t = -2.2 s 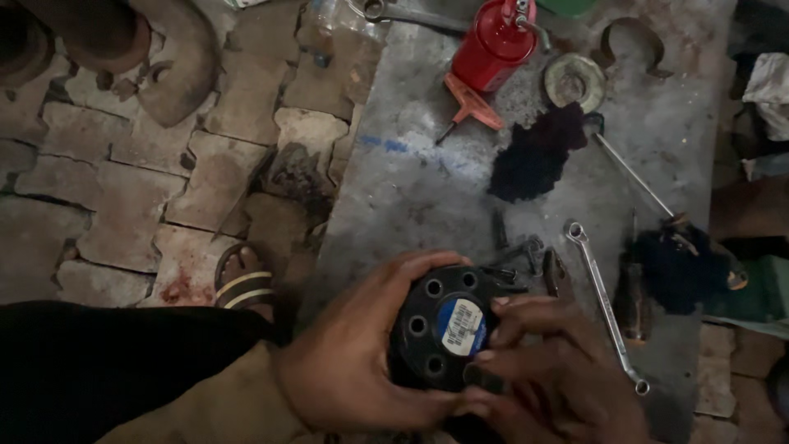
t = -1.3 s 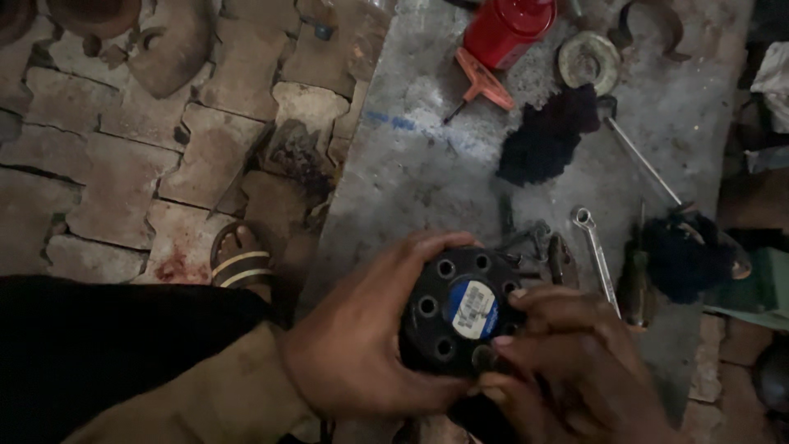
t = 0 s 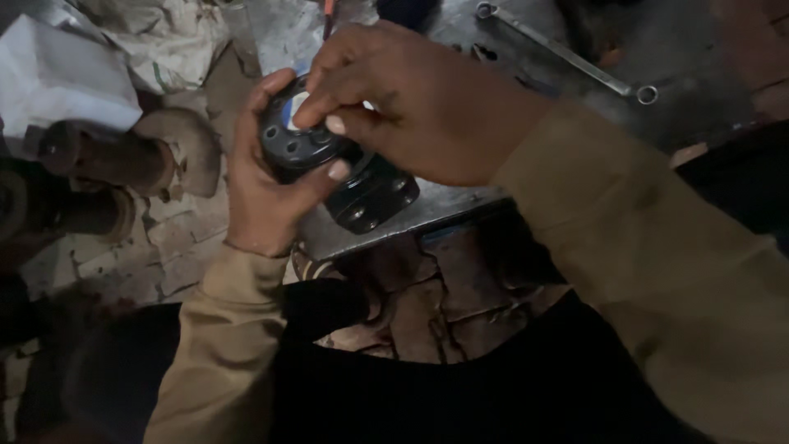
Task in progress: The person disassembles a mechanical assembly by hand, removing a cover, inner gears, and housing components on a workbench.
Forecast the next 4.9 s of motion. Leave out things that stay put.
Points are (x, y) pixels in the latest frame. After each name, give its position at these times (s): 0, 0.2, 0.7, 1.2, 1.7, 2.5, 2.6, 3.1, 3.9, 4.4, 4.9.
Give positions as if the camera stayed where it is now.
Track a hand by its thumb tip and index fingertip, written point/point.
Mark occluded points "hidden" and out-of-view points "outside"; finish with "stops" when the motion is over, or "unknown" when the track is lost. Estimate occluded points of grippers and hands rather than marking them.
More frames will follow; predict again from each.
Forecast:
round black cover with blue and white label: (300, 121) (301, 120) (312, 116) (323, 122) (334, 125) (336, 127) (336, 129) (337, 124) (321, 113) (324, 108) (325, 106)
dark hex-head bolt: (319, 134) (321, 134) (331, 132) (338, 143) (353, 151) (355, 156) (356, 158) (355, 153) (333, 141) (341, 133) (343, 131)
left hand: (347, 165)/(293, 81) (342, 164)/(294, 76) (350, 168)/(302, 79) (356, 172)/(310, 83) (368, 177)/(319, 81) (358, 175)/(319, 89) (358, 175)/(318, 91) (357, 157)/(317, 91) (339, 146)/(307, 80) (342, 138)/(314, 78) (339, 133)/(313, 78)
right hand: (332, 127)/(310, 127) (336, 124)/(318, 126) (382, 132)/(358, 108) (413, 142)/(383, 88) (412, 179)/(400, 129) (368, 198)/(392, 100) (367, 197)/(392, 99) (365, 198)/(398, 105) (364, 203)/(395, 95) (375, 200)/(390, 94) (394, 175)/(397, 99)

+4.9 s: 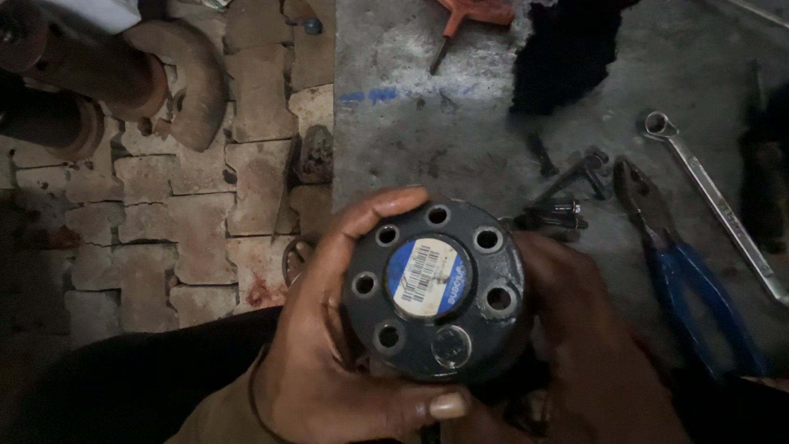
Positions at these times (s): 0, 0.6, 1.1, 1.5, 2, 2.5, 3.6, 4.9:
round black cover with blue and white label: (430, 285) (440, 306) (432, 312) (433, 316) (450, 314) (466, 307) (460, 306) (465, 296)
dark hex-head bolt: (451, 347) (468, 371) (458, 379) (464, 381) (474, 380) (499, 367) (510, 359) (539, 339)
left hand: (461, 394)/(408, 194) (477, 410)/(424, 210) (471, 414)/(418, 216) (465, 405)/(430, 224) (470, 411)/(444, 220) (474, 414)/(444, 216) (471, 413)/(454, 205) (471, 411)/(439, 204)
right hand: (474, 353)/(500, 233) (458, 393)/(504, 233) (443, 423)/(495, 239) (468, 418)/(492, 237) (482, 426)/(477, 348) (490, 399)/(514, 342) (511, 393)/(535, 352) (531, 344)/(568, 296)

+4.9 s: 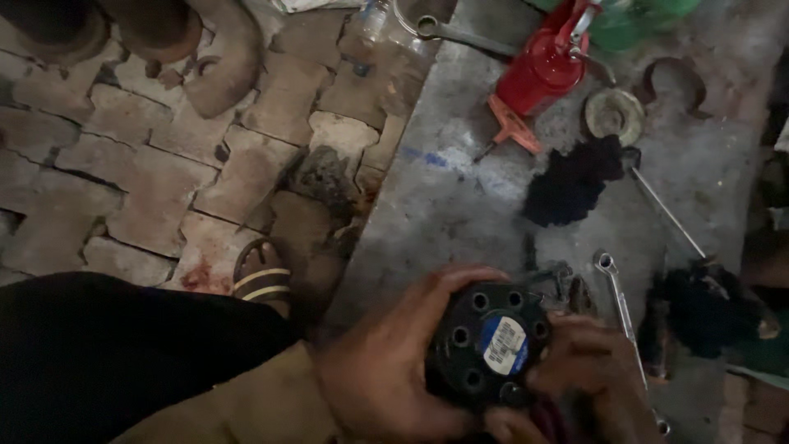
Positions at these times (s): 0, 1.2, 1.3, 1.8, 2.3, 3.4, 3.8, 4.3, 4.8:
round black cover with blue and white label: (496, 343) (500, 334) (501, 337) (517, 332) (504, 306) (523, 312) (535, 294) (526, 288) (528, 303)
dark hex-head bolt: (510, 393) (571, 382) (557, 386) hidden hidden hidden hidden hidden hidden
left hand: (479, 427)/(493, 274) (493, 433)/(483, 256) (493, 432)/(490, 265) (501, 407)/(490, 276) (474, 341)/(500, 266) (499, 346)/(514, 278) (515, 315)/(518, 279) (510, 303)/(513, 281) (510, 323)/(519, 276)
right hand: (502, 396)/(540, 367) (561, 395)/(581, 355) (554, 398)/(590, 334) (551, 372)/(581, 272) (688, 352)/(703, 267) outside outside outside outside

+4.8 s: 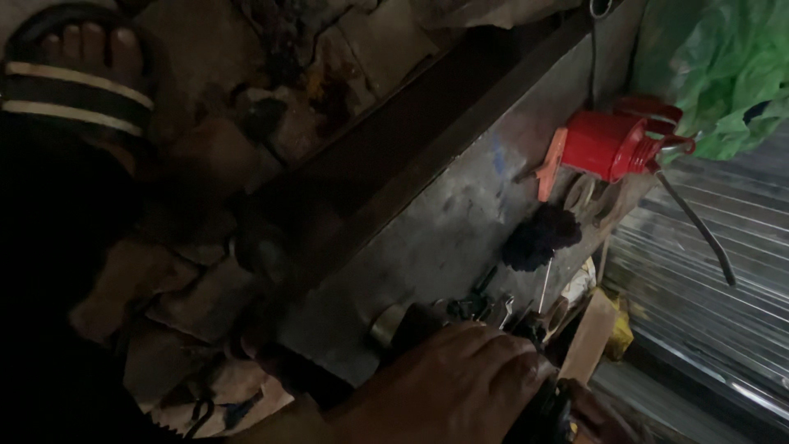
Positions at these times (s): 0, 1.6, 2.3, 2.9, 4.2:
round black cover with blue and white label: (551, 414) hidden hidden hidden (525, 440)
right hand: (555, 357)/(541, 368) (571, 352)/(562, 362) (547, 359)/(538, 366) (537, 359)/(528, 367) (597, 386)/(574, 354)

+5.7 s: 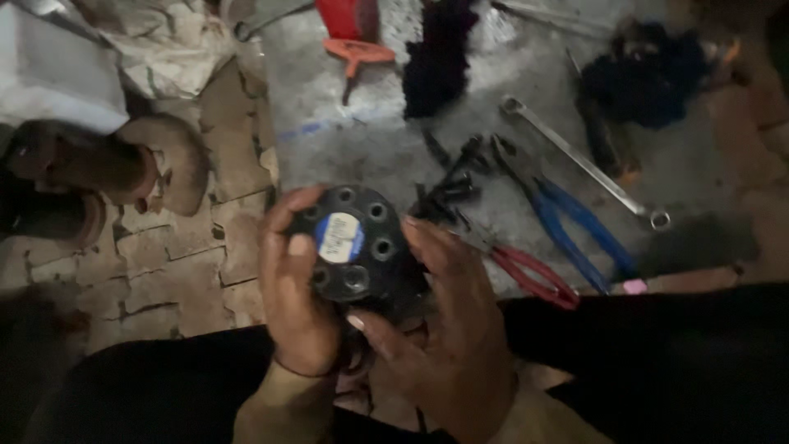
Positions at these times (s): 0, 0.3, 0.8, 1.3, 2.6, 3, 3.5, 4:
dark hex-head bolt: (355, 280) (355, 280) (355, 280) (357, 279) (356, 275) (357, 282) (369, 277) (380, 272)
left hand: (296, 239)/(313, 190) (369, 288)/(330, 192) (383, 301)/(323, 196) (368, 288)/(307, 193) (376, 290)/(290, 185) (376, 289)/(292, 193) (373, 290)/(291, 191) (374, 284)/(305, 179)
right hand: (357, 319)/(400, 240) (379, 334)/(418, 243) (405, 305)/(427, 236) (352, 299)/(370, 257) (336, 284)/(344, 267) (347, 293)/(367, 271) (352, 288)/(366, 269) (368, 281)/(387, 255)

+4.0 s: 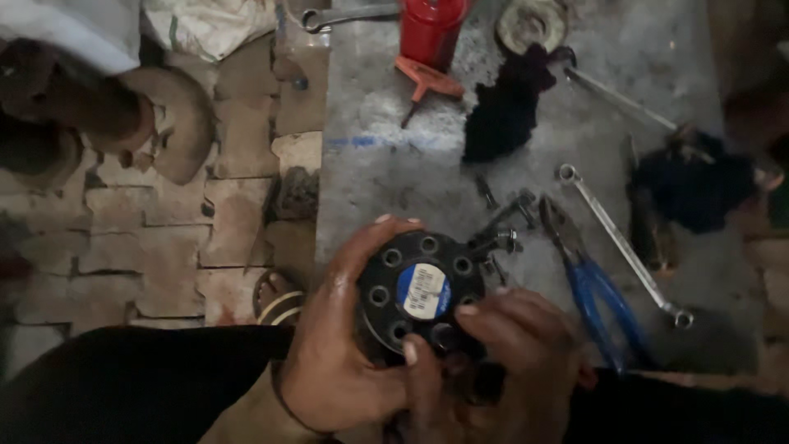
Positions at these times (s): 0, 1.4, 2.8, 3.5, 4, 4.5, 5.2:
round black cover with blue and white label: (424, 292) (426, 288) (423, 288) (422, 292) (385, 270) (359, 228) (382, 212)
dark hex-head bolt: (445, 338) (459, 330) (477, 331) (555, 281) (517, 293) hidden hidden
steel gear ring with star rotor: hidden hidden hidden hidden (421, 297) (421, 297) (435, 311)
left hand: (435, 349)/(383, 218) (451, 352)/(387, 212) (447, 349)/(387, 218) (465, 358)/(388, 226) (417, 328)/(352, 214) (366, 254)/(342, 193) (423, 248)/(373, 194)
right hand: (429, 344)/(467, 328) (454, 331)/(490, 325) (466, 351)/(501, 330) (567, 295)/(581, 252) (539, 314)/(540, 277) (468, 323)/(477, 280) (461, 280)/(472, 262)

